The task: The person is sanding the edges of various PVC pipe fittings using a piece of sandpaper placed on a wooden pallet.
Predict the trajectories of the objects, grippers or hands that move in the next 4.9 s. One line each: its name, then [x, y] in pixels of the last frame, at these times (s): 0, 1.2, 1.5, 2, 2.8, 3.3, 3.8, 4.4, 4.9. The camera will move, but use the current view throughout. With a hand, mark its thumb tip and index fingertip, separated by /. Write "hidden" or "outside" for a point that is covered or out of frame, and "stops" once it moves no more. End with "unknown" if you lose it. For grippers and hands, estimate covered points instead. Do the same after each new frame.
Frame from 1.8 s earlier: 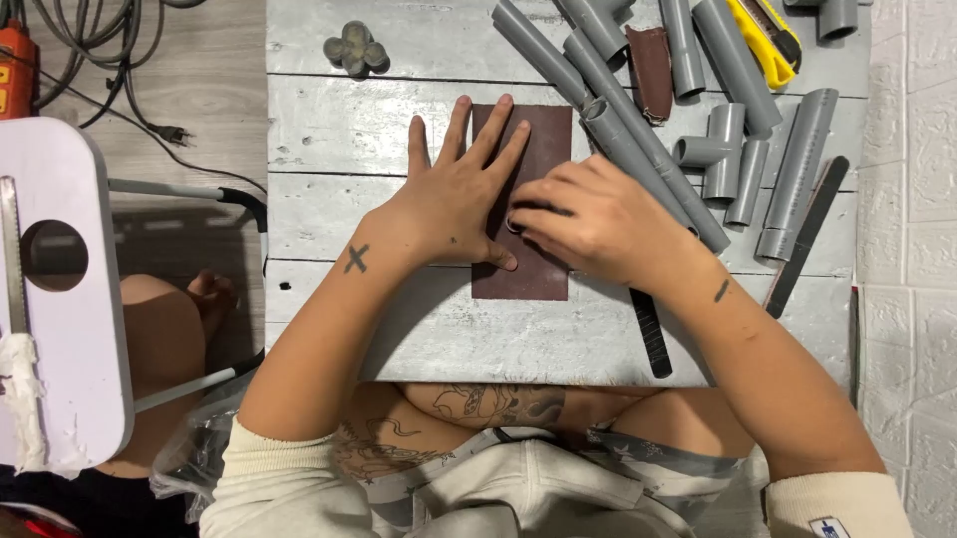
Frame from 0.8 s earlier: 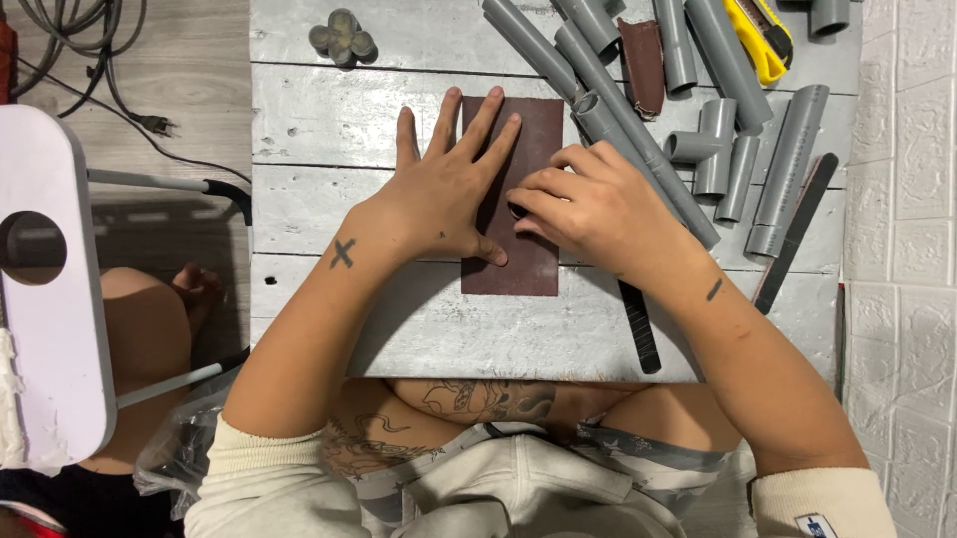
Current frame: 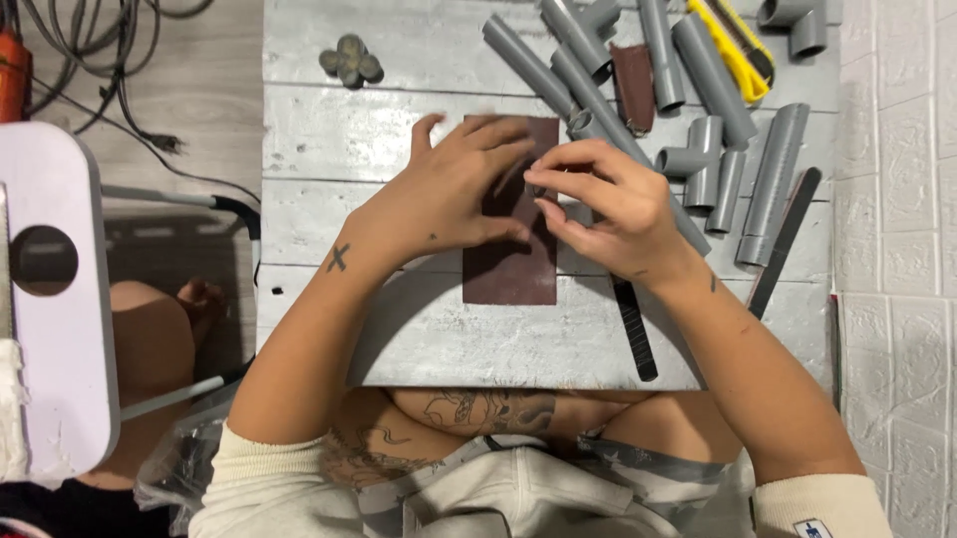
small gray PVC ring: [535, 191] [534, 134] [539, 130] [535, 129] [536, 136] [537, 134] [536, 135] [534, 141] [544, 156]
small curled brown sandpaper piece: [632, 87] [632, 87] [635, 81] [635, 81] [573, 138] [565, 133] [564, 138] [560, 128] [562, 129]
left hand: [530, 242]/[532, 151] [540, 158]/[539, 147] [539, 150]/[539, 133] [536, 153]/[523, 118] [536, 154]/[532, 123] [536, 150]/[529, 120] [533, 153]/[526, 123] [534, 157]/[527, 124] [544, 174]/[537, 144]
right hand: [543, 186]/[530, 175] [647, 121]/[629, 109] [624, 119]/[616, 117] [612, 117]/[611, 113] [580, 149]/[578, 130] [566, 158]/[557, 131] [570, 158]/[559, 127] [553, 166]/[541, 121] [566, 165]/[543, 115]

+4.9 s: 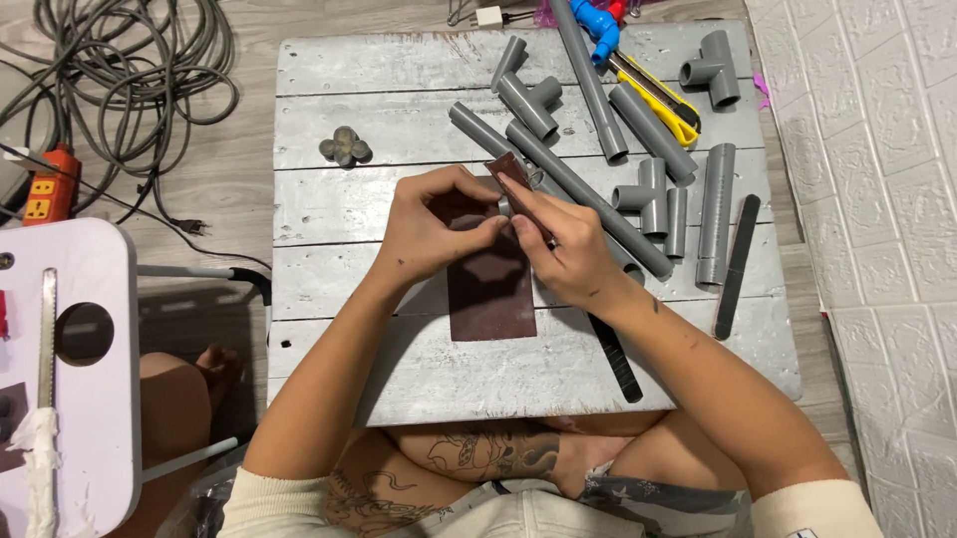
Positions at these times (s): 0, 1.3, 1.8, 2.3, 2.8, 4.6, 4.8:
large brown sandpaper sheet: [490, 263] [490, 263] [490, 263] [478, 348] [486, 334] stops
small gray PVC ring: [504, 206] [489, 192] [503, 215] [494, 327] [494, 318] [494, 350] [494, 350]
small curled brown sandpaper piece: [516, 184] hidden [595, 160] stops
left hand: [506, 221]/[497, 197] [489, 204]/[493, 184] [495, 236]/[499, 170] [471, 377]/[460, 330] [525, 435]/[460, 353] [467, 408]/[464, 348] [458, 395]/[467, 347]
right hand: [518, 212]/[495, 174] [548, 187]/[571, 122] [512, 221]/[512, 221] [494, 332]/[497, 331] [496, 326]/[495, 313] outside [726, 248]/[800, 145]

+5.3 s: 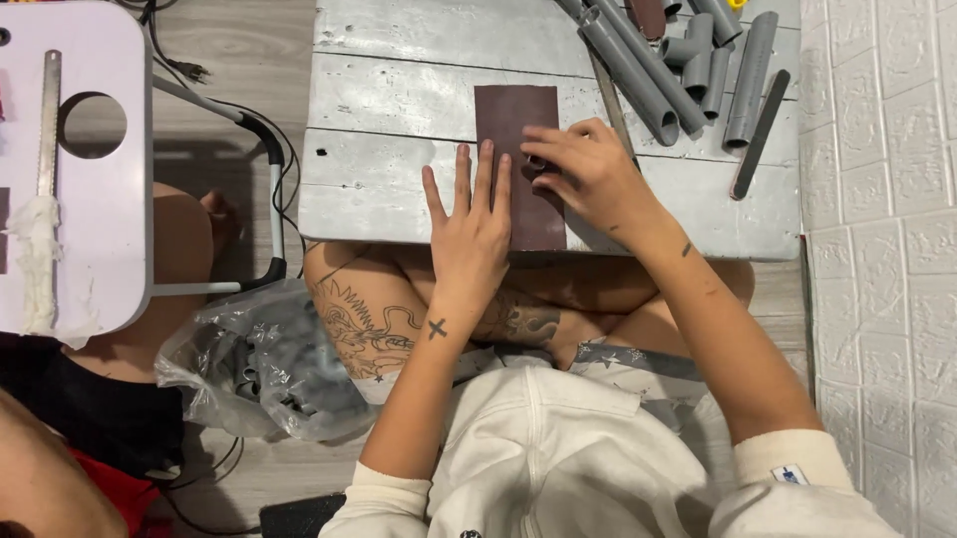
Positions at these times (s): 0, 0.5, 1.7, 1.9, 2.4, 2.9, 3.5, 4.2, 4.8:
small gray PVC ring: [535, 160] [540, 172] [539, 162] [535, 185] [536, 191] [546, 184] [537, 175] [539, 118] [538, 121]
left hand: [487, 226]/[505, 157] [485, 225]/[505, 156] [485, 236]/[505, 156] [484, 231]/[506, 155] [488, 242]/[507, 159] [492, 254]/[506, 163] [493, 250]/[508, 160] [494, 263]/[510, 163] [494, 245]/[512, 163]
right hand: [532, 174]/[523, 148] [540, 173]/[536, 169] [540, 166]/[535, 159] [530, 190]/[527, 183] [532, 194]/[526, 188] [547, 182]/[532, 183] [540, 174]/[524, 173] [547, 116]/[527, 114] [545, 119]/[527, 118]

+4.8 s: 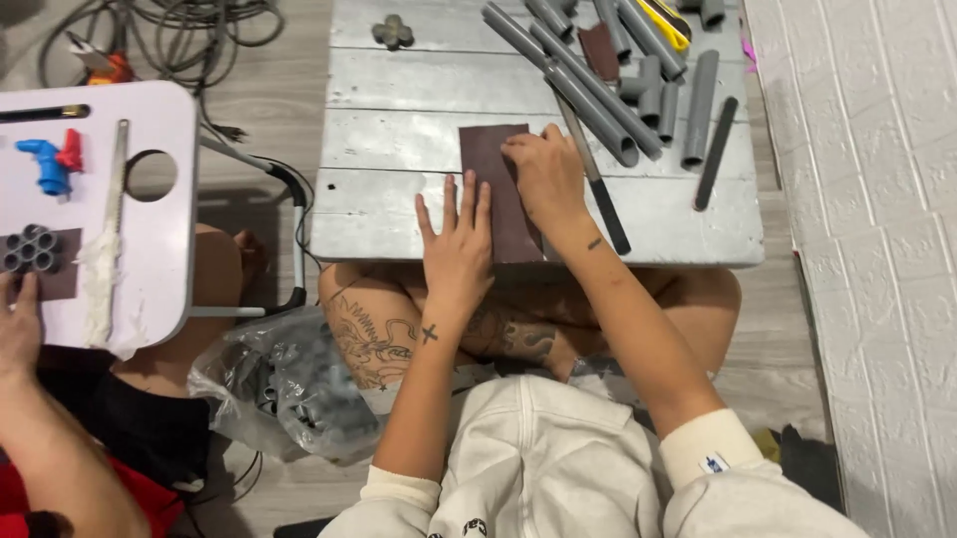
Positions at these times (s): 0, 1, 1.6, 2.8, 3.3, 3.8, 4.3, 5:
small gray PVC ring: [510, 152] [511, 224] [512, 226] hidden [510, 230] [503, 165] [509, 212] [531, 191]
left hand: [479, 261]/[487, 187] [476, 254]/[485, 187] [475, 265]/[480, 189] [468, 232]/[478, 182] [466, 221]/[477, 180] [461, 224]/[479, 182] [462, 224]/[476, 182] [512, 198]/[470, 158]
right hand: [518, 151]/[504, 151] [516, 223]/[505, 225] [518, 226]/[503, 224] [509, 193]/[501, 189] [518, 233]/[506, 228] [508, 165]/[497, 161] [513, 215]/[502, 211] [527, 195]/[522, 177]

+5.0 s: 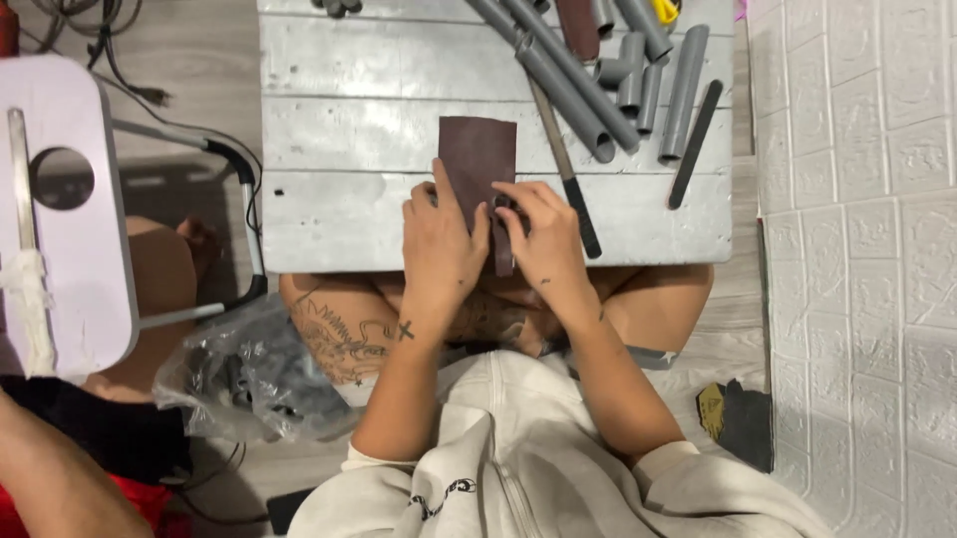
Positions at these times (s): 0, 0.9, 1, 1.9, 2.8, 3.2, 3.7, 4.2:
large brown sandpaper sheet: [477, 191] [488, 10] [494, 31] [491, 38] [495, 43] [503, 55] [501, 61] [504, 63]
small gray PVC ring: [502, 202] outside outside [511, 9] [490, 24] [508, 2] [500, 12] [506, 4]
left hand: [482, 208]/[434, 164] [478, 9]/outside [475, 35]/outside [477, 65]/[490, 0] [485, 81]/[497, 16] [485, 87]/[509, 2] [484, 89]/[509, 8] [485, 96]/[511, 1]
right hand: [498, 205]/[492, 186] outside outside [527, 15]/[505, 19] [507, 23]/[486, 32] [527, 2]/[500, 9] [518, 14]/[496, 20] [518, 6]/[502, 14]

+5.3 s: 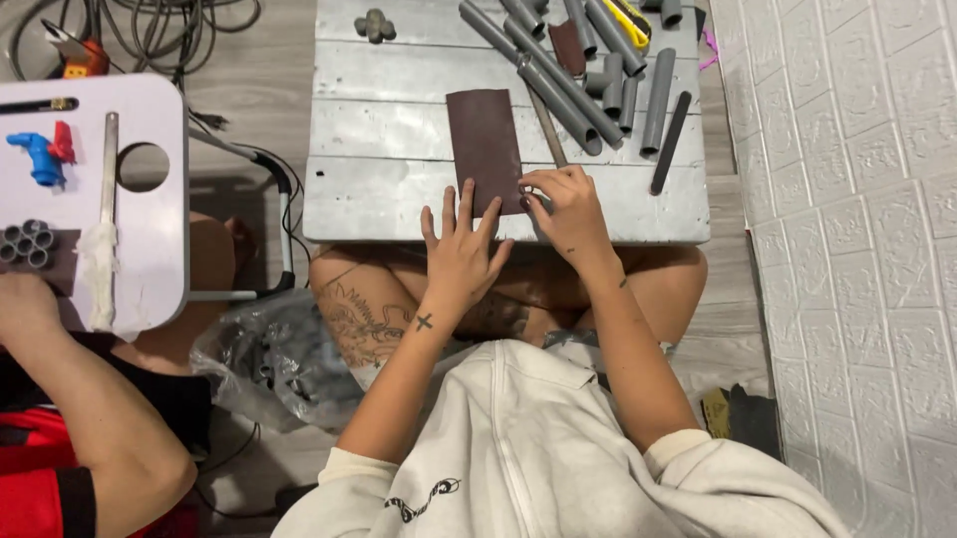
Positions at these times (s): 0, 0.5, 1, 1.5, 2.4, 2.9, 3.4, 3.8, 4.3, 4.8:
small gray PVC ring: [528, 190] [496, 156] [496, 156] [493, 151] [484, 147] [480, 147] [476, 148] [472, 114] [481, 154] [476, 155]
left hand: [511, 242]/[498, 203] [460, 233]/[441, 177] [355, 160]/[424, 117] [497, 229]/[503, 183] [510, 227]/[503, 186] [502, 222]/[508, 177] [494, 215]/[497, 191] [499, 215]/[501, 193] [497, 217]/[499, 193] [495, 212]/[497, 185]
right hand: [528, 197]/[520, 184] [491, 184]/[488, 152] [401, 224]/[387, 158] [501, 162]/[499, 148] [487, 157]/[478, 149] [469, 139]/[449, 137] [479, 155]/[472, 148] [477, 118]/[467, 106] [486, 154]/[480, 150] [480, 158]/[475, 157]

